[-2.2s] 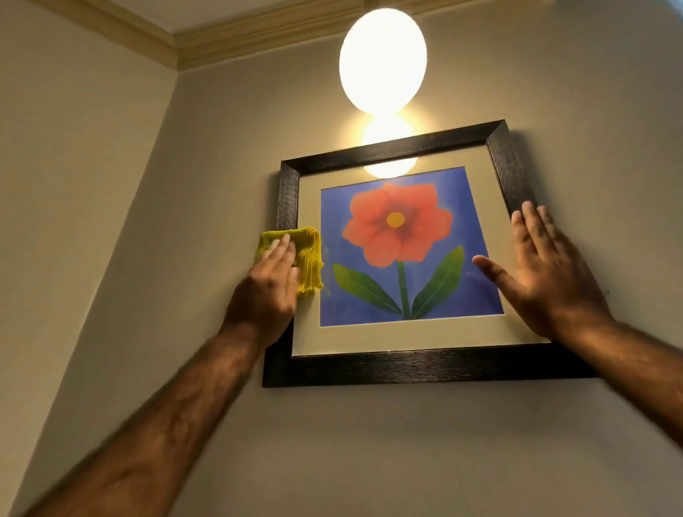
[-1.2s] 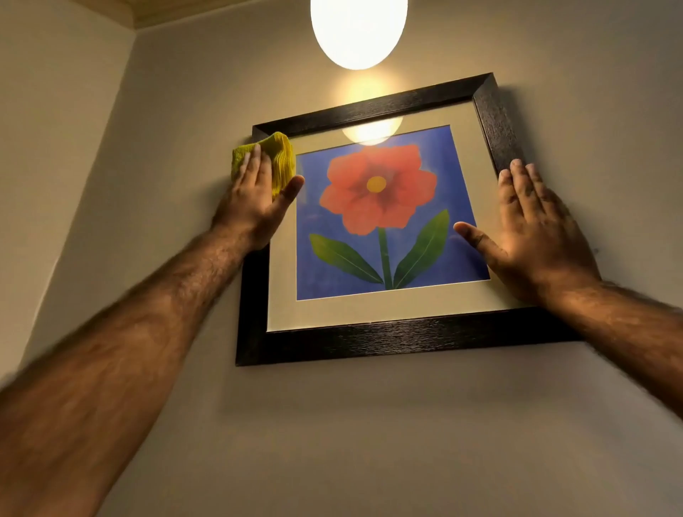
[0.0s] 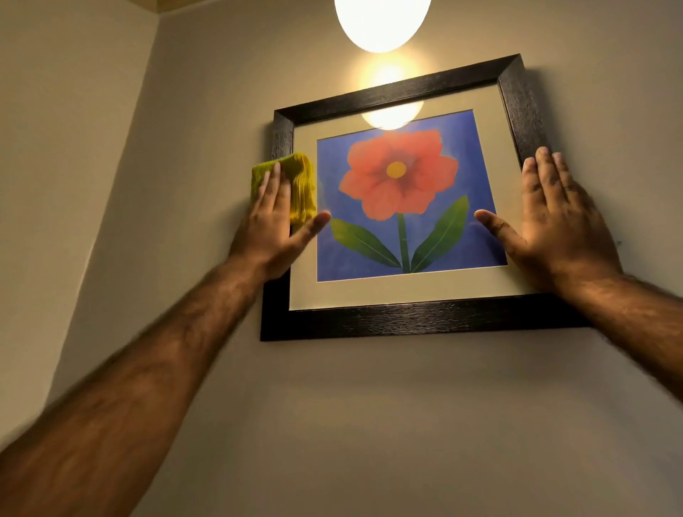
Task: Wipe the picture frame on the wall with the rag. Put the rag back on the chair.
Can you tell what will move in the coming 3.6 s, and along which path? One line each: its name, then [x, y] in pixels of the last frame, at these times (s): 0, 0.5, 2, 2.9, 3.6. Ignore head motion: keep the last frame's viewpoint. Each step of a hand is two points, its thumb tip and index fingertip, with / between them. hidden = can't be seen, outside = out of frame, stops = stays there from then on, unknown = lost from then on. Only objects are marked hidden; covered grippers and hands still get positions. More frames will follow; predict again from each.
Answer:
folded yellow rag: [285, 189] [283, 263] [65, 373] hidden hidden
left hand: [323, 221]/[283, 179] [265, 247]/[279, 232] [7, 353]/[14, 335] unknown
right hand: [485, 212]/[540, 157] [488, 219]/[545, 167] [70, 416]/[103, 404] unknown

